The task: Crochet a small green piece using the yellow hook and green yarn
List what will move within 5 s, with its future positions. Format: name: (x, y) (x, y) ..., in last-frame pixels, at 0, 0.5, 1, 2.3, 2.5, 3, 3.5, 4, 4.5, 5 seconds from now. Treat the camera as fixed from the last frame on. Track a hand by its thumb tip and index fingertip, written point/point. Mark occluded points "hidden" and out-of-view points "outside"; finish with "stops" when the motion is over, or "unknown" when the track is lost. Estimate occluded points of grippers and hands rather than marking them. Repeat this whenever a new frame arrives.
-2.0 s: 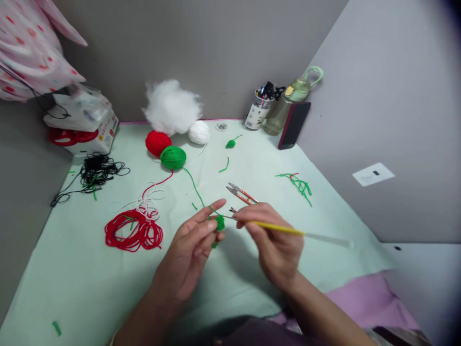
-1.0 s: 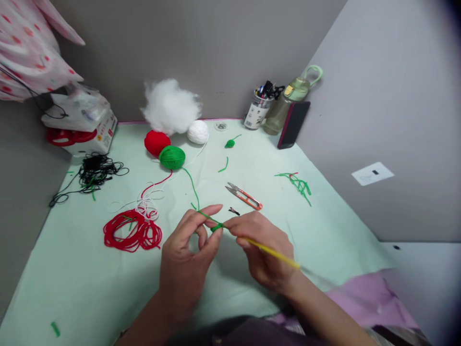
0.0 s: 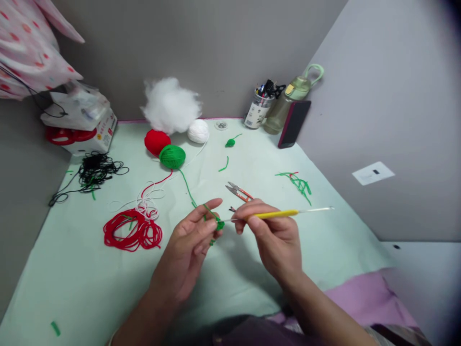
yellow-handled crochet hook: (277, 214) (271, 203) (256, 275) (276, 209) (280, 213) (271, 260) (263, 271) (271, 207) (268, 234) (268, 216)
left hand: (220, 218)/(221, 204) (223, 224)/(221, 207) (228, 223)/(223, 202) (222, 226)/(219, 208) (222, 227)/(218, 207) (215, 226)/(220, 208) (226, 225)/(218, 200) (218, 221)/(216, 199) (227, 221)/(221, 201) (229, 223)/(225, 204)
right hand: (245, 218)/(233, 219) (249, 211)/(238, 219) (234, 236)/(219, 233) (249, 215)/(236, 221) (252, 219)/(238, 222) (236, 240)/(225, 239) (233, 238)/(220, 236) (251, 214)/(241, 218) (234, 227)/(221, 224) (241, 216)/(230, 217)

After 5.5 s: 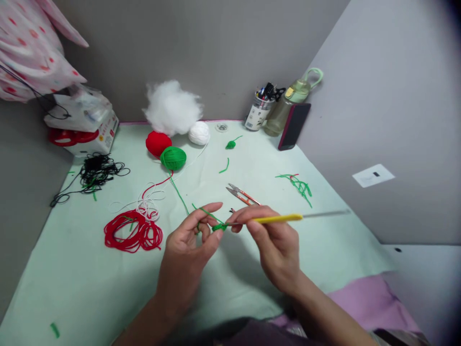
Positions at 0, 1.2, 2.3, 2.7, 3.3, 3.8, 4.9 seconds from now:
yellow-handled crochet hook: (277, 218) (267, 217) (287, 214) (257, 201) (249, 189) (261, 211) (275, 212)
small green crochet piece: (220, 227) (227, 228) (224, 222) (223, 219) (216, 215) (212, 217) (218, 225)
left hand: (222, 227)/(217, 206) (228, 225)/(224, 202) (224, 222)/(218, 204) (223, 215)/(209, 191) (217, 211)/(209, 191) (215, 216)/(204, 192) (217, 223)/(207, 200)
right hand: (248, 221)/(235, 223) (244, 219)/(234, 220) (253, 213)/(239, 215) (235, 210)/(227, 210) (235, 195)/(228, 202) (235, 212)/(223, 213) (245, 217)/(234, 221)

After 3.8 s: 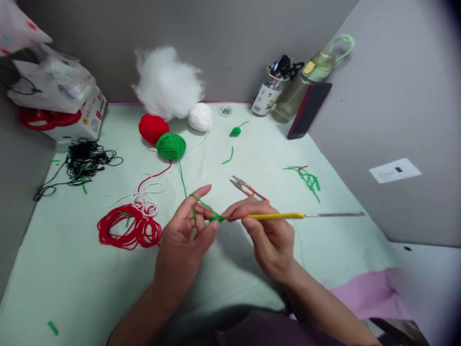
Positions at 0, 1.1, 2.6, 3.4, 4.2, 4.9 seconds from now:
yellow-handled crochet hook: (277, 216) (298, 221) (285, 258) (297, 221) (278, 215) (263, 285)
small green crochet piece: (217, 219) (225, 230) (219, 224) (219, 225) (228, 228) (221, 229)
left hand: (220, 217)/(206, 188) (223, 225)/(211, 197) (222, 224)/(212, 201) (219, 221)/(216, 197) (228, 224)/(224, 204) (225, 229)/(215, 200)
right hand: (246, 215)/(231, 217) (259, 224)/(245, 229) (244, 236)/(229, 238) (258, 222)/(243, 223) (246, 218)/(235, 219) (236, 241)/(220, 242)

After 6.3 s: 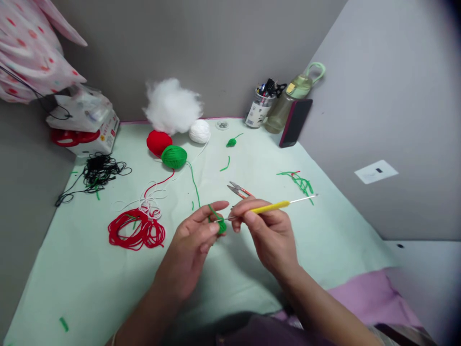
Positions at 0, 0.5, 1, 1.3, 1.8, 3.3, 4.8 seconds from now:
yellow-handled crochet hook: (271, 207) (271, 201) (255, 269) (281, 219) (274, 222) (274, 205) (251, 268)
left hand: (222, 220)/(223, 204) (222, 224)/(220, 206) (226, 229)/(216, 203) (221, 220)/(219, 201) (219, 218)/(223, 204) (221, 225)/(219, 206) (225, 220)/(221, 200)
right hand: (244, 213)/(234, 214) (247, 210)/(237, 217) (231, 236)/(214, 235) (246, 220)/(234, 219) (239, 220)/(228, 218) (249, 211)/(238, 217) (232, 231)/(218, 227)

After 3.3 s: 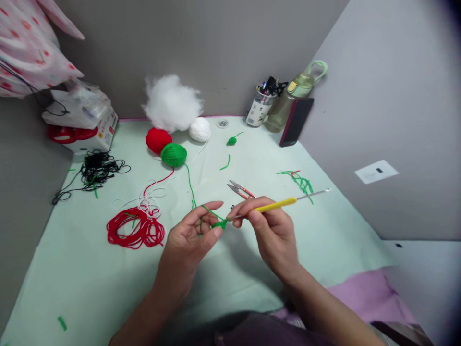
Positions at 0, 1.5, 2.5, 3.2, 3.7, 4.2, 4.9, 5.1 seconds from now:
yellow-handled crochet hook: (275, 205) (252, 268) (272, 242) (274, 220) (265, 276) (268, 207) (266, 203) (266, 202)
small green crochet piece: (220, 224) (220, 222) (215, 224) (216, 223) (210, 219) (218, 227) stops
left hand: (222, 224)/(219, 205) (225, 219)/(221, 199) (218, 226)/(214, 205) (219, 222)/(213, 200) (215, 217)/(208, 200) (219, 221)/(219, 203) (223, 222)/(210, 192) (222, 222)/(210, 194)
right hand: (250, 211)/(239, 217) (232, 231)/(218, 226) (239, 232)/(225, 233) (244, 219)/(232, 223) (231, 240)/(218, 240) (245, 215)/(233, 219) (243, 211)/(235, 213) (245, 210)/(236, 216)

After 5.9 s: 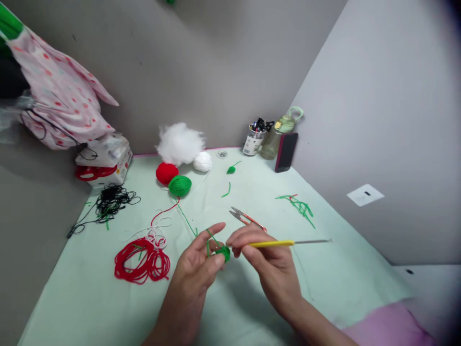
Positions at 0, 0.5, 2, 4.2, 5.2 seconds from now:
yellow-handled crochet hook: (272, 244) (273, 239) (245, 251) (235, 261) (245, 274)
small green crochet piece: (223, 253) (212, 253) (205, 257) (200, 248) (201, 248)
left hand: (224, 247)/(220, 225) (214, 245)/(216, 229) (210, 255)/(207, 230) (199, 237)/(204, 226) (203, 249)/(199, 234)
right hand: (243, 246)/(234, 250) (241, 243)/(230, 244) (218, 253)/(205, 254) (213, 247)/(198, 243) (216, 257)/(203, 260)

